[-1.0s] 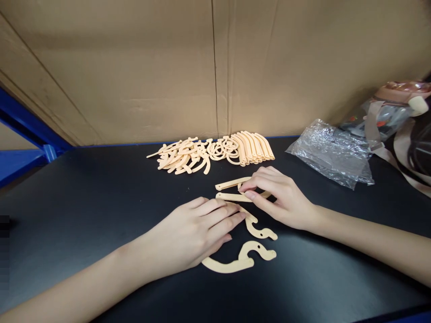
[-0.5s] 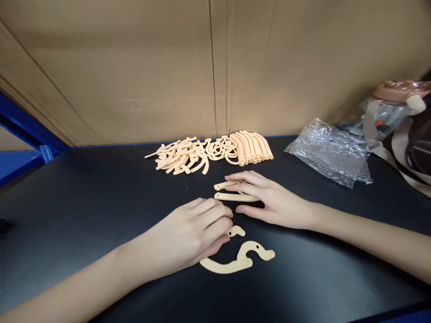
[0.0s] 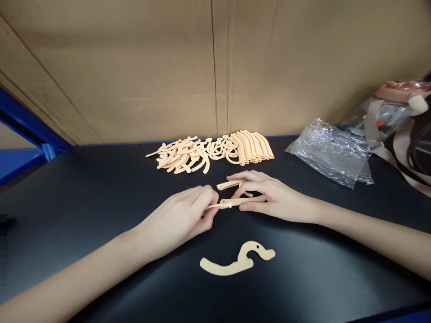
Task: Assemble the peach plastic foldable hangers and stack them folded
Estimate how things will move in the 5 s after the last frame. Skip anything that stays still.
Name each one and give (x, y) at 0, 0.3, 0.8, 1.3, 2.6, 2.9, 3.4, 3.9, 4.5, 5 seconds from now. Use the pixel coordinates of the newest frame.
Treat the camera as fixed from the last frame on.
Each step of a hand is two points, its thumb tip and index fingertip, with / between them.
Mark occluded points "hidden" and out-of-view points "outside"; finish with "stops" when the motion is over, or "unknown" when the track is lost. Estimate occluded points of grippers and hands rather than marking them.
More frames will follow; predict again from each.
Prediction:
peach foldable hanger body with hook: (245, 194) (246, 196) (245, 194) (243, 196) (244, 199) (244, 198) (245, 201) (242, 205) (241, 209) (240, 209)
peach notched hanger extension: (213, 206) (204, 192) (211, 196) (210, 204) (213, 209) (213, 210) (214, 216) (227, 192) (216, 200) (220, 203)
left hand: (212, 205)/(212, 211) (204, 194)/(200, 199) (213, 199)/(208, 207) (224, 210)/(205, 213) (224, 213)/(208, 216) (221, 213)/(209, 216) (218, 214)/(211, 218) (212, 211)/(224, 209) (224, 229)/(209, 211) (220, 226)/(221, 207)
right hand: (240, 211)/(236, 204) (241, 212)/(236, 206) (242, 211)/(234, 203) (242, 212)/(232, 205) (244, 220)/(231, 209) (243, 220)/(230, 208) (241, 218)/(236, 210) (240, 197)/(232, 196) (247, 189)/(241, 186) (246, 188)/(241, 184)

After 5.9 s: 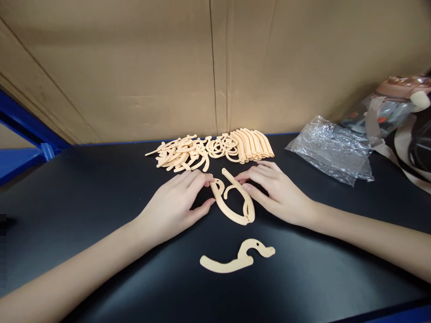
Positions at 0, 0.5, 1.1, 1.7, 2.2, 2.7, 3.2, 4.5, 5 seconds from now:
peach foldable hanger body with hook: (236, 199) (220, 207) (216, 206) (206, 205) (205, 204) (193, 191) (192, 190) (194, 191) (197, 192)
peach notched hanger extension: (223, 197) (218, 190) (218, 188) (212, 183) (210, 184) (199, 184) (199, 180) (202, 178) (205, 178)
peach notched hanger extension: (240, 259) (240, 259) (240, 259) (239, 260) (268, 221) (267, 218) (264, 205) (259, 214) (255, 220)
left hand: (211, 198)/(213, 187) (210, 196)/(219, 189) (210, 202)/(218, 197) (202, 189)/(211, 194) (192, 188)/(202, 196) (238, 216)/(231, 212) (233, 218)/(232, 220) (237, 217)/(239, 213) (241, 221)/(242, 214)
right hand: (245, 186)/(236, 186) (240, 201)/(233, 194) (240, 211)/(226, 206) (252, 264)/(252, 259) (271, 202)/(276, 219) (252, 216)/(264, 209) (262, 211)/(267, 211) (259, 220)/(251, 219) (270, 227)/(255, 220)

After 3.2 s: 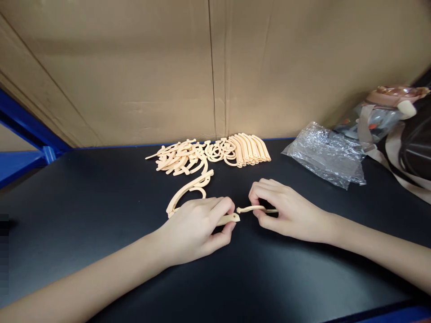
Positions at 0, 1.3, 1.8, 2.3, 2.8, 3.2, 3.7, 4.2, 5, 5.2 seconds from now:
peach foldable hanger body with hook: (192, 194) (194, 194) (196, 195) (201, 194) (199, 195) (199, 195) (199, 195) (199, 196) (207, 197) (206, 197)
peach notched hanger extension: (198, 184) (202, 182) (205, 182) (211, 180) (208, 178) (207, 178) (207, 178) (208, 178) (217, 180) (218, 180)
peach notched hanger extension: (261, 208) (255, 217) (252, 222) (255, 215) (255, 216) (255, 215) (256, 217) (254, 220) (250, 236) (250, 235)
left hand: (230, 221)/(230, 223) (234, 219)/(236, 216) (238, 224)/(239, 217) (236, 224)/(238, 216) (236, 225)/(238, 216) (237, 225)/(238, 216) (237, 224)/(238, 216) (237, 224)/(236, 222) (240, 235)/(230, 238) (239, 233)/(231, 233)
right hand: (259, 214)/(264, 214) (256, 223)/(248, 222) (266, 230)/(251, 223) (256, 220)/(250, 219) (256, 221)/(248, 220) (255, 220)/(247, 222) (256, 223)/(247, 221) (256, 226)/(247, 225) (276, 256)/(254, 238) (270, 251)/(250, 234)

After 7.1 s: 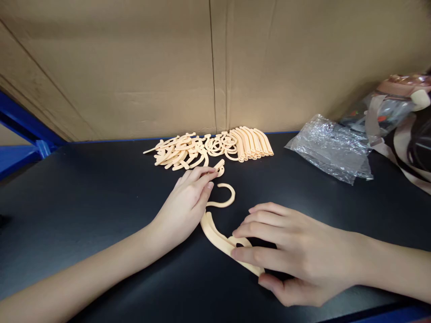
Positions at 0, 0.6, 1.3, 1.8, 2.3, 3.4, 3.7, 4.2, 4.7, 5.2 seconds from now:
peach foldable hanger body with hook: (215, 210) (222, 211) (257, 231) (250, 218) (235, 210) (150, 184) stops
peach notched hanger extension: (219, 170) (223, 190) (266, 214) (239, 202) (222, 197) (142, 176) (142, 177) hidden hidden hidden
peach notched hanger extension: (230, 241) (234, 222) (243, 229) (238, 224) (220, 218) (138, 191) (138, 192) hidden hidden hidden
left hand: (212, 182)/(220, 176) (210, 189)/(227, 190) (223, 219)/(244, 192) (232, 238)/(250, 188) (220, 229)/(234, 195) (139, 195)/(149, 169) (140, 196)/(149, 167) (158, 179)/(166, 168) (160, 180)/(166, 168) (161, 180)/(166, 169)
right hand: (261, 276)/(235, 260) (262, 212)/(240, 212) (259, 194)/(248, 178) (257, 205)/(244, 185) (259, 191)/(251, 185) (254, 198)/(248, 199) stops

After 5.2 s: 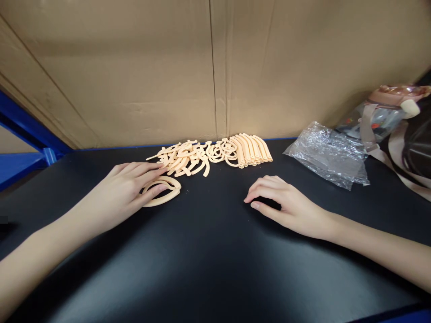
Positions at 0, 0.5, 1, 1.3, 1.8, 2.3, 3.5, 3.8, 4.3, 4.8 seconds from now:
peach notched hanger extension: hidden hidden hidden (171, 167) (173, 163) (216, 176) (254, 218) stops
peach notched hanger extension: hidden hidden hidden hidden hidden hidden hidden (211, 168) (236, 219) (236, 219)
left hand: (165, 186)/(169, 176) (156, 177)/(155, 154) (161, 174)/(154, 174) (166, 174)/(159, 179) (160, 169)/(154, 174) (197, 191)/(188, 202) (205, 159)/(197, 166) (215, 165)/(205, 176) (231, 199)/(217, 212) (209, 151)/(210, 155)
right hand: (254, 205)/(248, 207) (254, 205)/(247, 207) (254, 205)/(247, 207) (254, 206)/(247, 208) (254, 205)/(248, 208) (254, 211)/(240, 182) (253, 214)/(247, 214) (254, 209)/(245, 209) (255, 202)/(249, 203) (255, 203)/(250, 205)

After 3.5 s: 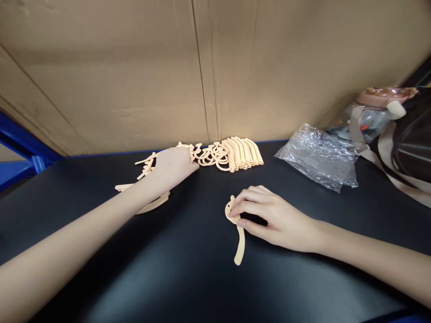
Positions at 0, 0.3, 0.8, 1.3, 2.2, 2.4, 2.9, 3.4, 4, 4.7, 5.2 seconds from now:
peach notched hanger extension: (239, 226) (239, 225) (238, 224) (239, 226) (238, 230) (237, 230) (234, 233) (231, 241) (230, 244) (227, 227) (227, 227)
peach notched hanger extension: hidden (198, 175) (222, 227) (221, 227) (221, 227) (220, 228) (224, 234) (225, 241) (224, 242) (221, 226) (221, 227)
peach plastic hanger hook: hidden hidden hidden hidden (203, 188) (199, 206) (205, 219) (205, 220) (206, 219) (208, 205) (208, 204)
peach curved hanger arm: hidden hidden hidden hidden hidden hidden hidden hidden hidden (254, 151) (262, 147)
left hand: (194, 165)/(186, 172) (203, 172)/(192, 183) (217, 206)/(203, 219) (198, 156)/(200, 160) (200, 217)/(217, 205) (198, 237)/(215, 225) (195, 235)/(213, 238) (200, 241)/(218, 237) (207, 273)/(230, 249) (209, 258)/(226, 224) (208, 258)/(225, 222)
right hand: (238, 221)/(233, 222) (240, 217)/(232, 216) (241, 209)/(236, 210) (241, 211)/(236, 212) (236, 241)/(231, 220) (240, 274)/(228, 224) (238, 243)/(235, 228) (235, 249)/(227, 232) (245, 203)/(239, 195) (254, 172)/(254, 156) (264, 164)/(264, 156)

